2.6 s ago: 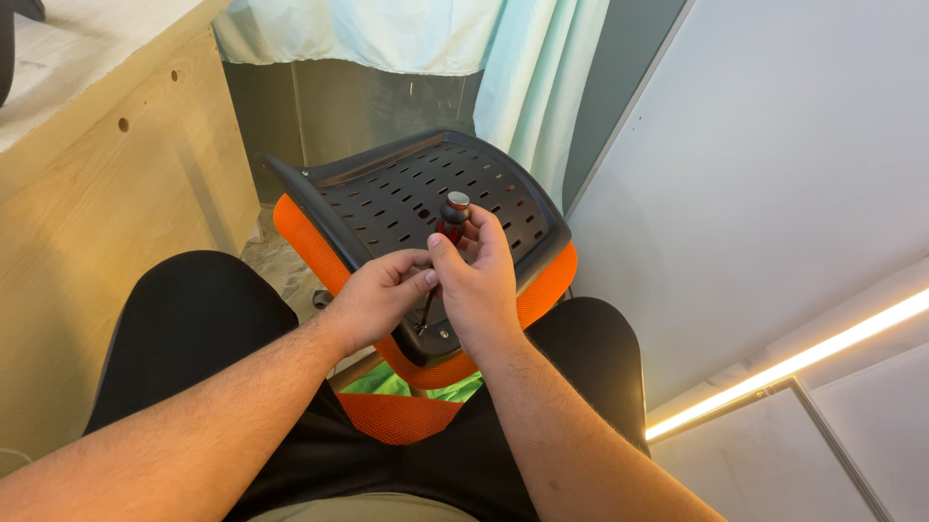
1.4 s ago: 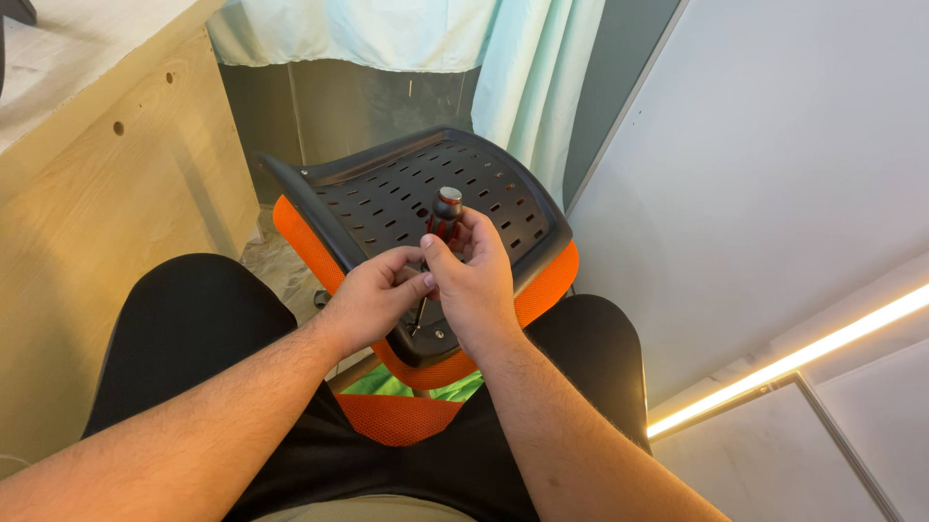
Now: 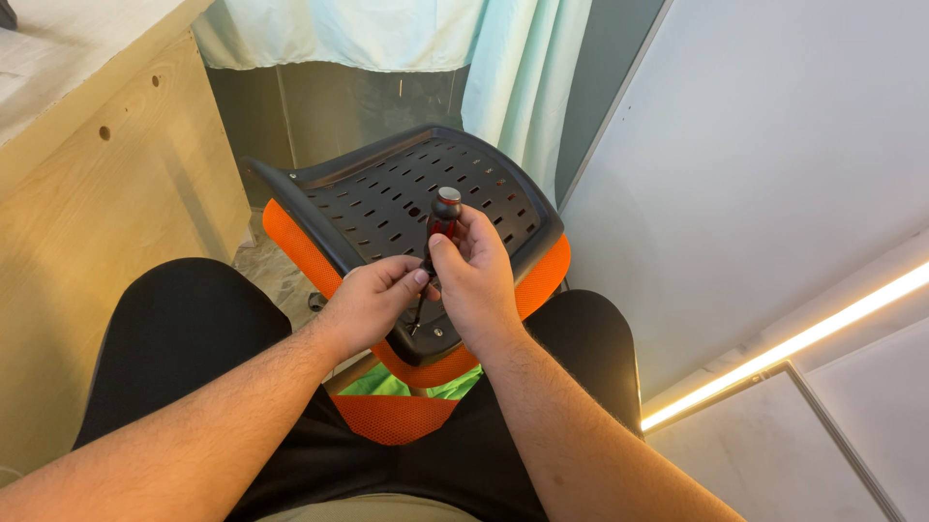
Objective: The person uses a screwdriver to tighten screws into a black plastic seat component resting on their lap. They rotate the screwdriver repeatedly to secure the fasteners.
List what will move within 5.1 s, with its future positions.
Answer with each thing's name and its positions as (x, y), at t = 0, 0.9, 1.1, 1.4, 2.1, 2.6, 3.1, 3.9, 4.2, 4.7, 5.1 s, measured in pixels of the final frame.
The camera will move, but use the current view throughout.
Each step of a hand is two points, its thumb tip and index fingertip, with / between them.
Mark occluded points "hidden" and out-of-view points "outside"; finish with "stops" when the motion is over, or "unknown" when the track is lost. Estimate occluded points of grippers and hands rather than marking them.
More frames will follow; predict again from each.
left hand: (424, 274)/(437, 273) (423, 276)/(432, 262) (424, 272)/(440, 262) (425, 276)/(438, 264) (424, 275)/(438, 263) (418, 269)/(435, 258) (419, 323)/(419, 312) (415, 336)/(398, 323) (414, 336)/(395, 331) (409, 334)/(411, 326) (404, 336)/(405, 331)
right hand: (435, 232)/(436, 203) (429, 227)/(439, 199) (433, 229)/(432, 206) (435, 228)/(437, 206) (444, 227)/(435, 206) (447, 228)/(444, 204) (441, 233)/(438, 200) (434, 231)/(446, 178) (432, 225)/(443, 181) (429, 231)/(445, 182) (425, 236)/(435, 178)

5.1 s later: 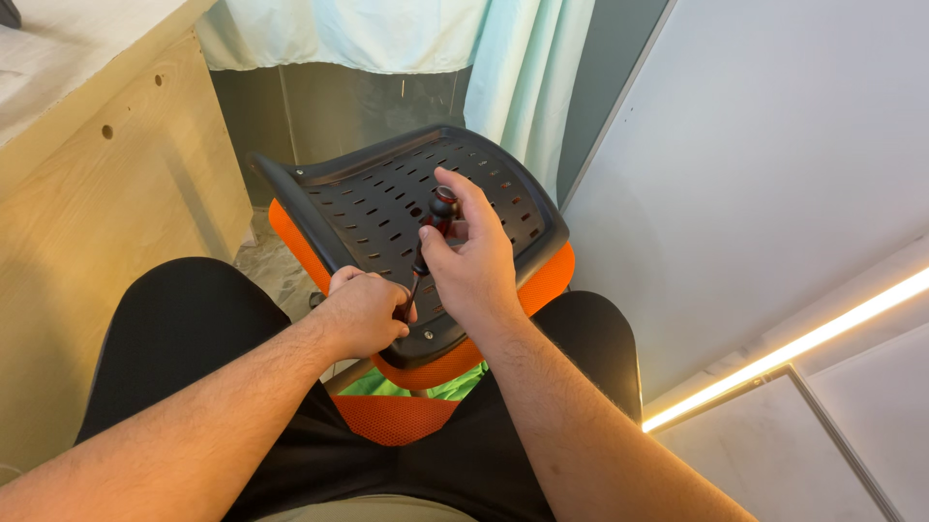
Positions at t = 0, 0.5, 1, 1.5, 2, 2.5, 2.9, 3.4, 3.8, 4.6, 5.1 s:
left hand: (405, 336)/(406, 331) (411, 338)/(414, 310) (410, 332)/(410, 313) (397, 330)/(414, 313) (407, 333)/(407, 314) (408, 326)/(414, 319) (415, 329)/(418, 311) (412, 330)/(416, 310) (413, 334)/(417, 313) (413, 330)/(413, 310) (409, 337)/(407, 322)

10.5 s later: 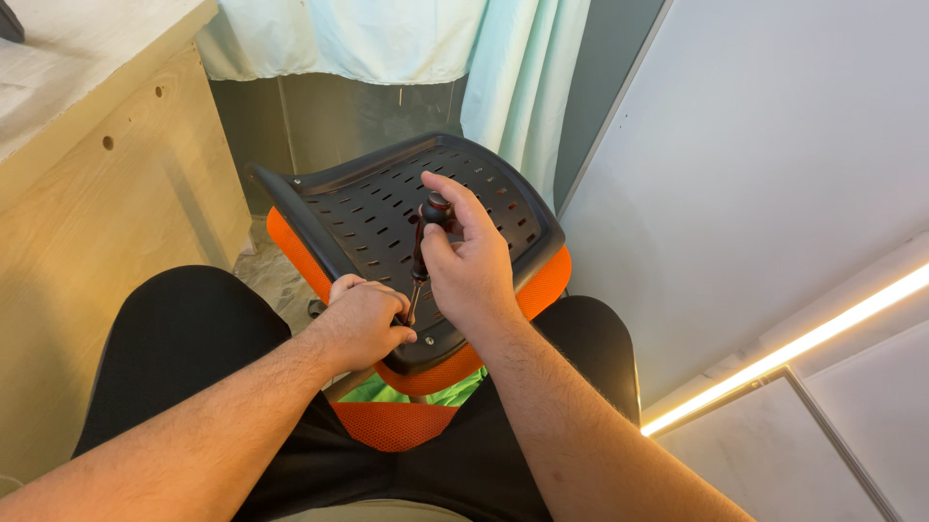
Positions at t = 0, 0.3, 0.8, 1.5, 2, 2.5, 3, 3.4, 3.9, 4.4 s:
right hand: (431, 228)/(425, 179) (421, 229)/(421, 184) (426, 234)/(435, 179) (413, 231)/(418, 178) (421, 232)/(425, 177) (424, 224)/(417, 178) (413, 222)/(411, 182) (417, 224)/(414, 184) (433, 227)/(432, 177) (429, 226)/(428, 180)

